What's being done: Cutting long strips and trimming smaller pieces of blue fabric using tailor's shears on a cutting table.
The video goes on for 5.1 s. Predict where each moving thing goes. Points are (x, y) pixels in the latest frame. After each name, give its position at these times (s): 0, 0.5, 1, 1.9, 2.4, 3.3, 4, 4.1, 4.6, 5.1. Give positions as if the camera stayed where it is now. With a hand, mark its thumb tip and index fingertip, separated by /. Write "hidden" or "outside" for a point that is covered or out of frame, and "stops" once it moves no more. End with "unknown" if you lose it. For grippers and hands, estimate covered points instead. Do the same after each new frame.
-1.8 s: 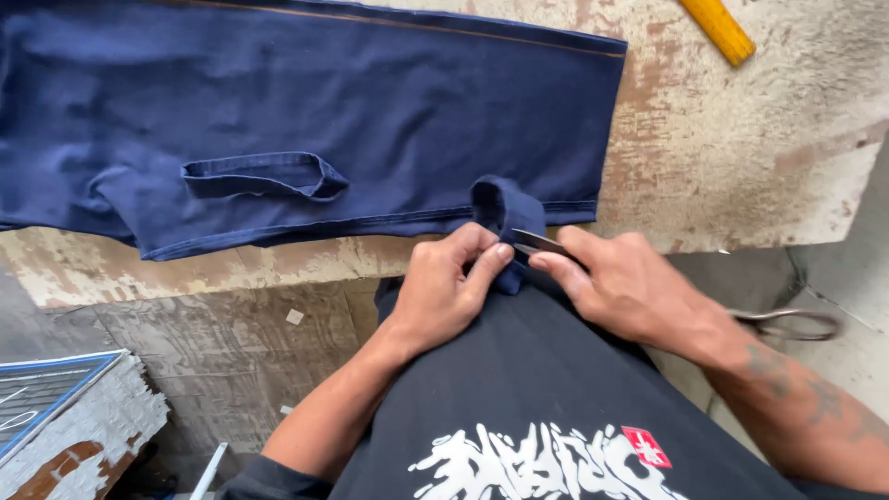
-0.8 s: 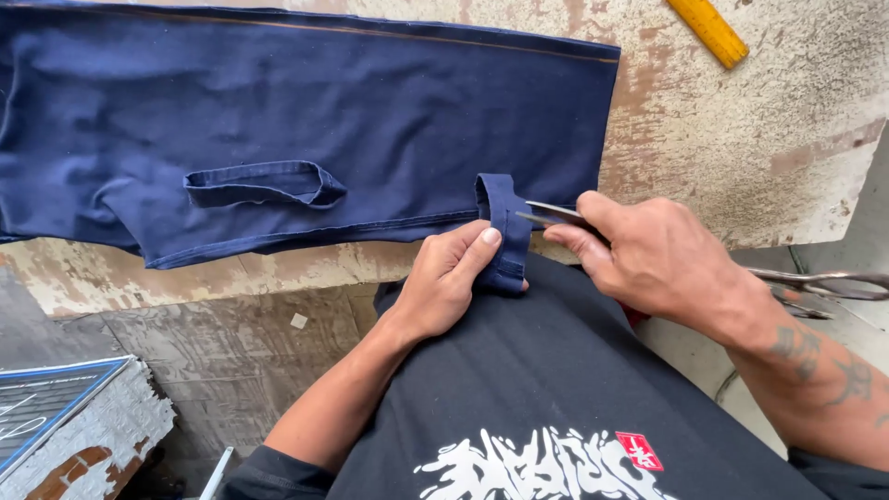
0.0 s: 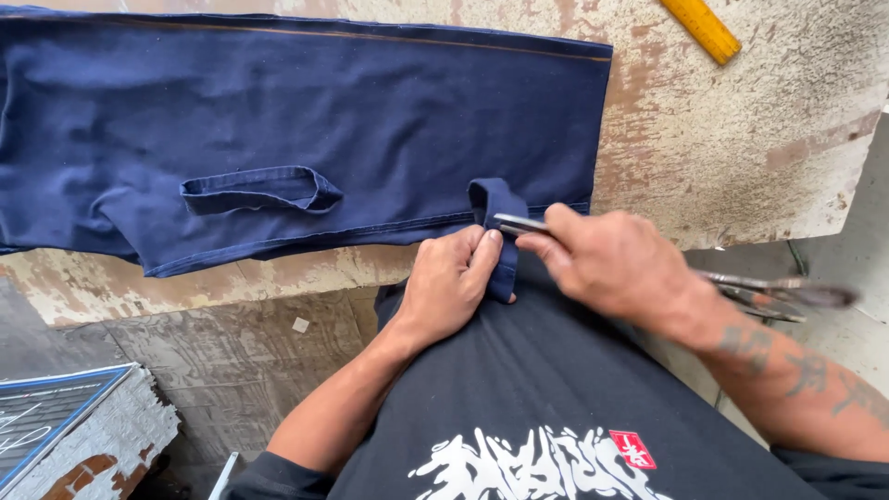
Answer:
metal tailor's shears: (529, 228) (544, 224) (545, 214) (541, 218) (548, 213) (544, 192) (546, 188) (542, 197) (548, 180) (579, 186)
blue fabric hem loop: (499, 232) (502, 233) (504, 227) (506, 202) (505, 210) (493, 195) (490, 209) (498, 215) (498, 205) (491, 197)
left hand: (496, 233)/(490, 275) (517, 247)/(493, 287) (494, 238)/(477, 270) (507, 213)/(536, 232) (518, 228)/(499, 268) (510, 203)/(515, 215) (519, 233)/(485, 268) (522, 246)/(481, 281) (489, 196)/(495, 196) (492, 206)/(503, 167)
right hand: (525, 248)/(563, 237) (537, 239)/(573, 243) (540, 231)/(577, 228) (535, 225)/(583, 234) (539, 230)/(581, 225) (536, 207)/(577, 213) (533, 205)/(570, 210) (532, 214)/(568, 210) (537, 193)/(576, 206) (559, 193)/(599, 215)

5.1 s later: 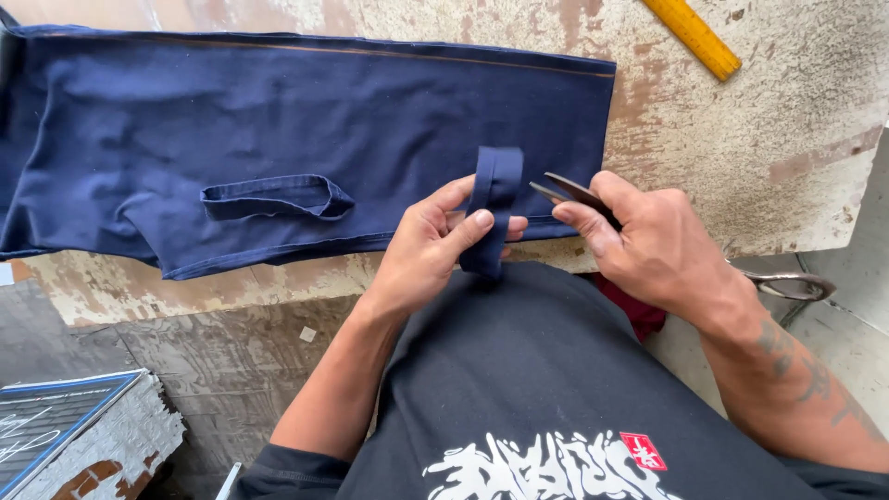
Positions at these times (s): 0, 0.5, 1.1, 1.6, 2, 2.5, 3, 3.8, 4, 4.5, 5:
metal tailor's shears: (579, 196) (540, 215) (551, 214) (542, 217) (535, 223) (541, 199) (548, 186) (537, 222) (529, 211) (539, 193) (534, 197)
blue fabric hem loop: (495, 206) (504, 219) (504, 221) (508, 226) (499, 225) (503, 211) (506, 206) (515, 219) (507, 209) (512, 215) (500, 206)
left hand: (495, 214)/(507, 178) (511, 224)/(535, 213) (504, 233)/(531, 219) (507, 231)/(536, 220) (511, 233)/(508, 262) (508, 236)/(488, 267) (518, 218)/(517, 219) (502, 229)/(504, 235) (492, 223)/(495, 236) (504, 235)/(502, 245) (497, 210)/(473, 243)
right hand: (560, 202)/(599, 224) (538, 225)/(578, 231) (546, 233)/(591, 232) (537, 236)/(581, 236) (532, 235)/(569, 237) (537, 210)/(575, 211) (542, 201)/(577, 214) (537, 238)/(570, 240) (528, 231)/(565, 234) (534, 205)/(571, 205) (531, 207)/(569, 216)

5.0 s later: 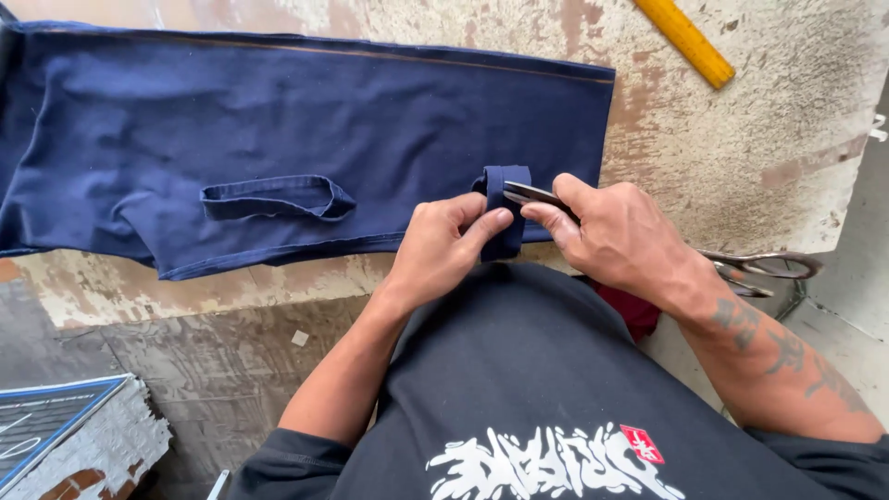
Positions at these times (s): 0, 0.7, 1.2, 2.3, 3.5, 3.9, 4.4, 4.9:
metal tailor's shears: (538, 197) (540, 195) (535, 205) (549, 198) (557, 197) (536, 201) (558, 197) (468, 191)
blue fabric hem loop: (504, 206) (520, 206) (489, 208) (515, 216) (519, 204) (508, 193) (476, 195) (351, 211)
left hand: (501, 210)/(477, 243) (516, 239)/(487, 257) (507, 218)/(493, 225) (502, 237)/(488, 257) (527, 196)/(528, 233) (504, 210)/(487, 232) (446, 181)/(462, 211) (377, 227)/(367, 232)
right hand: (534, 207)/(571, 216) (535, 210)/(573, 216) (528, 213)/(561, 224) (546, 219)/(578, 219) (548, 203)/(588, 215) (534, 221)/(569, 222) (535, 235)/(564, 214) (417, 195)/(404, 198)

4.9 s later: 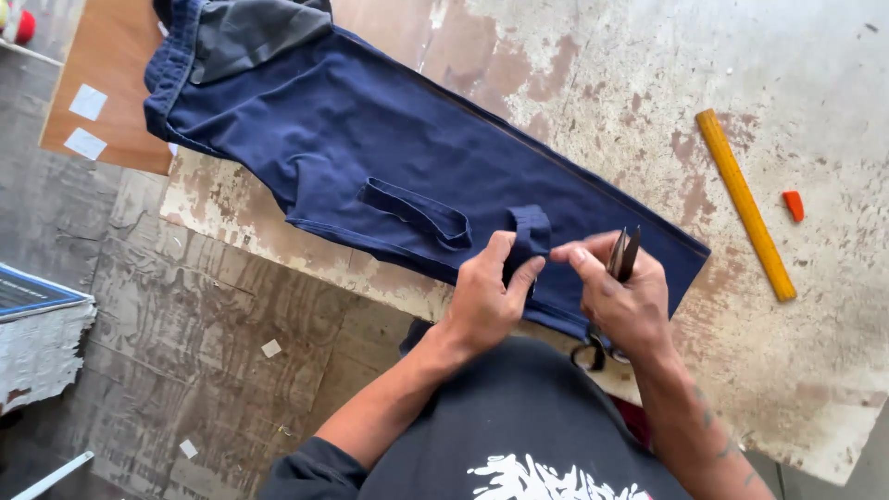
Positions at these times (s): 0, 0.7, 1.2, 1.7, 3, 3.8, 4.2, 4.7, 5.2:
metal tailor's shears: (620, 264) (525, 280) (520, 260) (519, 264) (538, 293) (546, 290) (546, 302) (534, 301) (534, 305)
blue fabric hem loop: (526, 236) (480, 239) (474, 227) (478, 231) (500, 219) (522, 229) (526, 234) (520, 247) (521, 262)
left hand: (541, 256)/(527, 256) (455, 253)/(465, 240) (463, 246)/(468, 243) (455, 242)/(450, 242) (490, 252)/(482, 255) (520, 256)/(507, 261) (522, 267)/(512, 274) (515, 274)/(505, 284) (511, 276)/(502, 289)
right hand: (576, 249)/(564, 248) (494, 268)/(496, 265) (482, 246)/(492, 247) (484, 253)/(493, 261) (528, 297)/(524, 298) (536, 299)/(559, 317) (535, 308)/(559, 329) (525, 303)/(548, 328) (527, 304)/(531, 337)

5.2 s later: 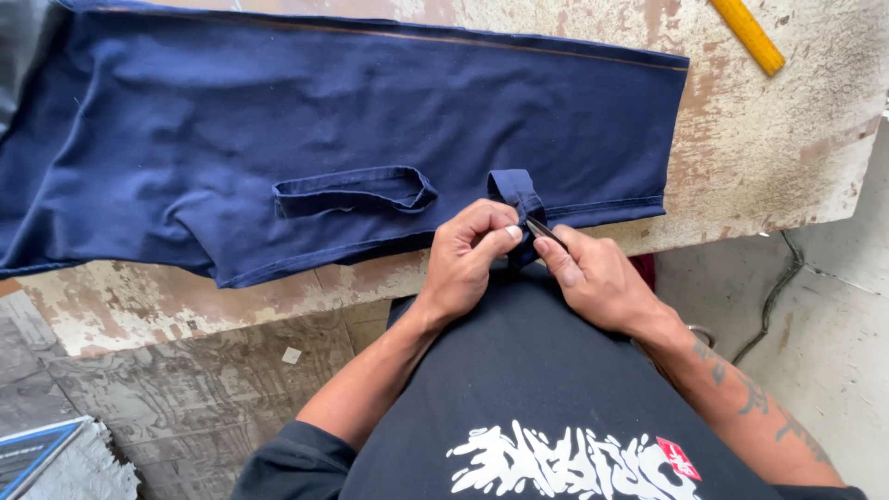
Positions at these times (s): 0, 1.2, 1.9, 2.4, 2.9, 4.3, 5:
metal tailor's shears: (547, 235) (594, 225) (617, 242) (566, 245) (566, 241) (608, 239) (617, 253)
blue fabric hem loop: (518, 206) (528, 203) (537, 225) (515, 195) (517, 191) (549, 215) (550, 222)
left hand: (516, 228)/(512, 245) (536, 233)/(515, 222) (530, 252)/(522, 269) (528, 231)/(521, 248) (531, 230)/(527, 242) (555, 252)/(530, 254) (545, 203)/(556, 214)
right hand: (542, 240)/(559, 267) (550, 221)/(547, 222) (561, 255)/(568, 218) (570, 265)/(603, 274) (571, 262)/(601, 271) (558, 227)/(556, 248) (565, 225)/(574, 214)

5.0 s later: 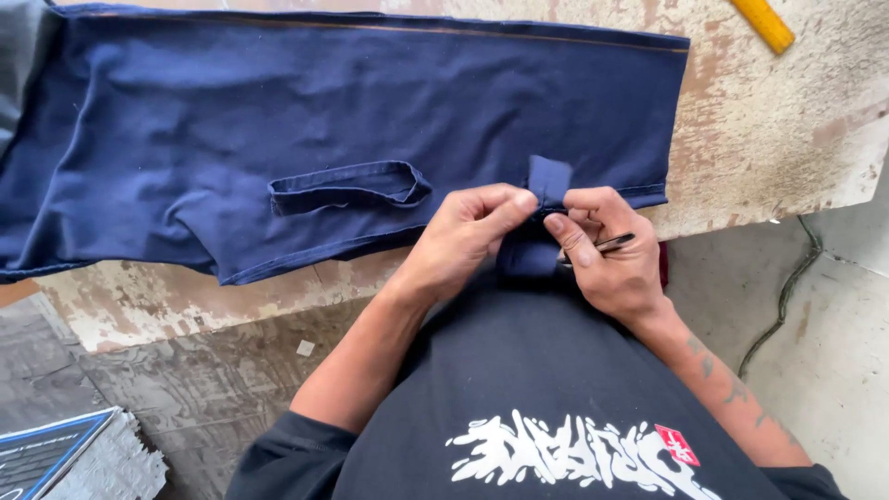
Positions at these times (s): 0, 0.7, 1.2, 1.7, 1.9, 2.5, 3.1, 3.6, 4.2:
metal tailor's shears: (608, 246) (557, 220) (551, 217) (547, 226) (546, 214) (531, 198) (577, 198) (600, 203) (594, 198)
blue fabric hem loop: (539, 217) (510, 202) (505, 203) (504, 216) (503, 217) (494, 200) (512, 197) (530, 228) (529, 189)
left hand: (531, 197)/(543, 208) (504, 206)/(501, 195) (513, 226)/(513, 220) (514, 237)/(504, 252) (512, 234)/(505, 247) (504, 217)/(496, 235) (528, 221)/(502, 203) (520, 227)/(518, 235) (538, 232)/(524, 239)
right hand: (555, 219)/(563, 207) (541, 230)/(573, 238) (539, 225)/(577, 237) (540, 237)/(572, 242) (539, 224)/(576, 224) (527, 213)/(564, 214) (533, 211)/(536, 221) (554, 212)/(562, 231) (546, 219)/(598, 225)

